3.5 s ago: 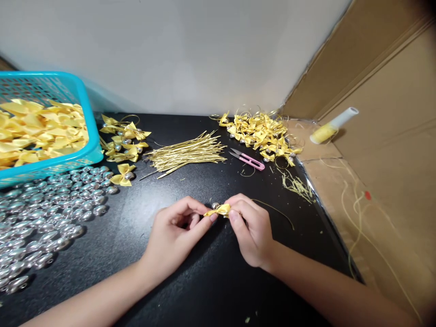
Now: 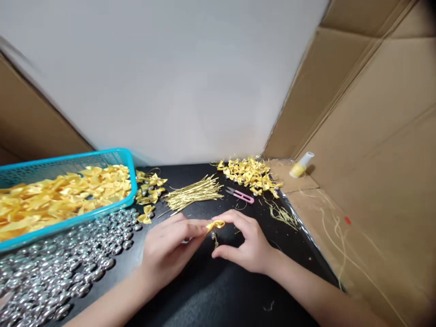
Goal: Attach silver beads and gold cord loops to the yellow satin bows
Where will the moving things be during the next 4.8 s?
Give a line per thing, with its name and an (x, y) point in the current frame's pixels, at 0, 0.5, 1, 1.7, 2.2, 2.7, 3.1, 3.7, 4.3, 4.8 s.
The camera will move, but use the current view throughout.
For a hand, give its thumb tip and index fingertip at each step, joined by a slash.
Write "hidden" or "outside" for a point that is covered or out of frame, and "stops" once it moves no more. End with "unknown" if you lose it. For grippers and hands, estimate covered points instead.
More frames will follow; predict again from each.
yellow satin bow: (215, 224) (211, 122) (195, 123) (223, 144) (238, 146) (252, 168) (260, 179) (263, 184) (265, 186) (259, 173)
silver bead: (216, 243) (208, 212) (211, 206) (214, 200) hidden hidden hidden (257, 188) (258, 189) hidden
long gold cord: (214, 235) (207, 173) (192, 164) (217, 173) (242, 130) (251, 140) (259, 143) (262, 144) stops
left hand: (205, 230)/(206, 236) (195, 125)/(195, 126) (182, 121)/(187, 122) (213, 143)/(214, 153) (235, 147)/(241, 145) (252, 167)/(257, 165) (259, 178)/(264, 175) (264, 182)/(268, 179) (265, 183)/(269, 179) (262, 167)/(261, 170)
right hand: (211, 253)/(214, 220) (207, 154)/(214, 120) (196, 131)/(203, 126) (232, 102)/(231, 111) (254, 103)/(256, 109) (256, 113)/(261, 115) (263, 116)/(269, 116) (267, 120)/(271, 121) (274, 122)/(271, 120) (278, 120)/(281, 121)

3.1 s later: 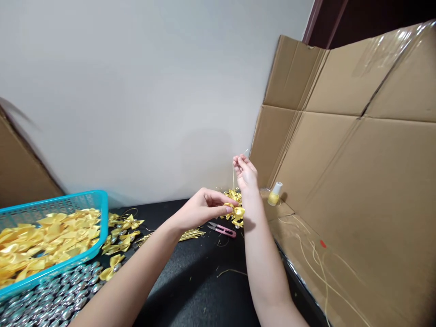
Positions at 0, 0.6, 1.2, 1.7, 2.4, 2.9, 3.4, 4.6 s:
yellow satin bow: (235, 211) (237, 215) (238, 217) (233, 206) (221, 225) (228, 226) (231, 218) (191, 182)
silver bead: hidden (233, 220) (234, 220) hidden hidden hidden hidden (182, 184)
long gold cord: (234, 179) (236, 180) (238, 183) (237, 181) (247, 189) (245, 193) (246, 192) hidden
left hand: (234, 210)/(238, 206) (237, 213)/(241, 210) (237, 214)/(241, 210) (234, 200)/(235, 202) (231, 228)/(228, 225) (235, 237)/(235, 229) (234, 230)/(237, 218) (196, 191)/(195, 172)
right hand: (236, 156)/(240, 156) (239, 160)/(243, 160) (246, 160)/(245, 158) (249, 159)/(250, 160) (265, 151)/(266, 158) (260, 155)/(258, 161) unknown

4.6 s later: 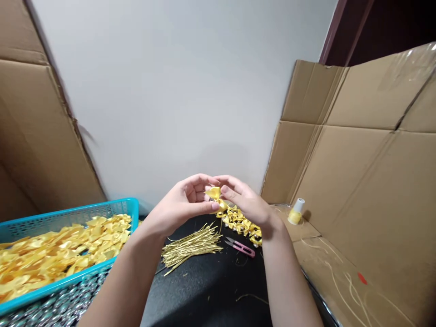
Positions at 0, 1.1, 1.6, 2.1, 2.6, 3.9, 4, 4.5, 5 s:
yellow satin bow: (216, 196) (220, 201) (224, 199) (223, 197) (230, 198) (235, 199) (235, 198) (237, 199) (234, 201)
silver bead: (207, 197) (209, 205) (216, 207) (222, 210) (229, 211) hidden hidden (234, 204) hidden
long gold cord: hidden (240, 227) (242, 228) (236, 193) (242, 193) (240, 194) (240, 195) (234, 191) (229, 188)
left hand: (221, 205)/(220, 186) (219, 210)/(216, 196) (226, 208)/(224, 196) (226, 194)/(224, 199) (236, 199)/(234, 195) (238, 200)/(237, 197) (240, 206)/(238, 198) (234, 198)/(237, 197) (235, 201)/(231, 202)
right hand: (219, 186)/(211, 181) (239, 170)/(240, 197) (239, 170)/(244, 194) (243, 167)/(237, 191) (257, 160)/(250, 185) (248, 164)/(251, 181) (247, 164)/(250, 181) (243, 164)/(247, 181) (233, 168)/(239, 181)

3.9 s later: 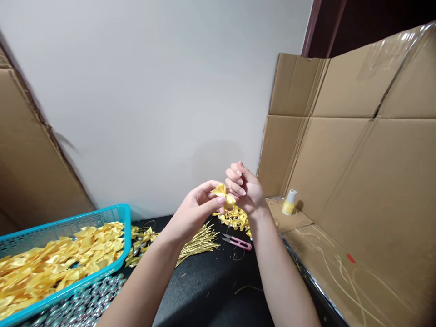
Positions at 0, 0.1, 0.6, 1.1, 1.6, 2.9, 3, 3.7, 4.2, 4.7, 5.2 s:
yellow satin bow: (224, 195) (224, 195) (226, 196) (224, 198) (196, 190) hidden hidden hidden outside stops
silver bead: hidden hidden (224, 201) hidden hidden hidden hidden hidden outside stops
long gold cord: (230, 191) (230, 191) (225, 188) (219, 186) (214, 183) (199, 296) (200, 295) (198, 311) (202, 320) outside outside
left hand: (228, 196)/(227, 194) (230, 202)/(229, 195) (224, 195)/(228, 194) (226, 198)/(223, 199) (198, 185)/(197, 185) outside outside outside (168, 300)/(168, 301) (151, 294)/(154, 272) outside
right hand: (237, 160)/(241, 177) (236, 161)/(240, 177) (232, 161)/(238, 177) (224, 165)/(230, 178) (234, 176)/(239, 188) (200, 230)/(197, 221) (199, 230)/(196, 222) (179, 271)/(182, 268) (178, 262)/(169, 267) (161, 268)/(156, 269) (138, 309)/(135, 313)

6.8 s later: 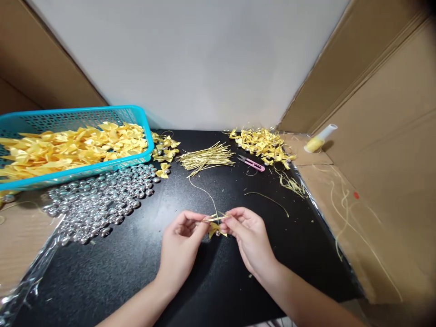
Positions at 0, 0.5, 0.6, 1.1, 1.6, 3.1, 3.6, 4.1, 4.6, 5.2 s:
yellow satin bow: (217, 230) (217, 230) (217, 230) (217, 230) (217, 230) (221, 226) (220, 222) (220, 226) (220, 221) (217, 223)
short gold cord: (215, 218) (214, 233) (215, 234) (220, 234) (216, 236) (224, 240) (227, 235) (223, 239) (222, 243) (221, 246)
left hand: (212, 221)/(206, 222) (217, 227)/(214, 227) (216, 227)/(216, 227) (217, 230)/(218, 230) (213, 229)/(213, 225) (217, 226)/(216, 230) (220, 224)/(222, 222) (219, 223)/(219, 226) (216, 222)/(216, 224) (222, 227)/(216, 227)
right hand: (224, 216)/(227, 216) (223, 218)/(226, 221) (224, 217)/(227, 221) (223, 216)/(226, 220) (220, 222)/(221, 221) (227, 223)/(223, 228) (226, 220)/(224, 223) (226, 224)/(221, 226) stops

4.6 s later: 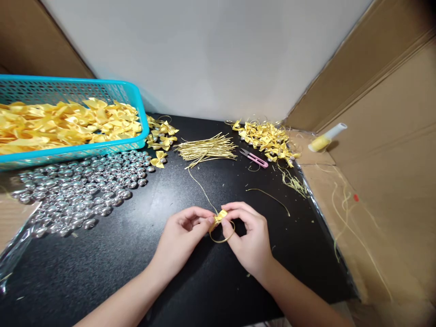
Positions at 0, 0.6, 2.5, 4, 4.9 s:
yellow satin bow: (219, 218) (216, 220) hidden (193, 200) (207, 228)
long gold cord: (203, 190) (203, 192) (253, 221) (215, 219) (256, 206)
short gold cord: (221, 242) (220, 244) hidden (178, 213) (186, 245)
right hand: (226, 221)/(222, 224) (224, 222)/(220, 226) (344, 245)/(333, 250) (231, 218)/(237, 233) (300, 155)/(304, 163)

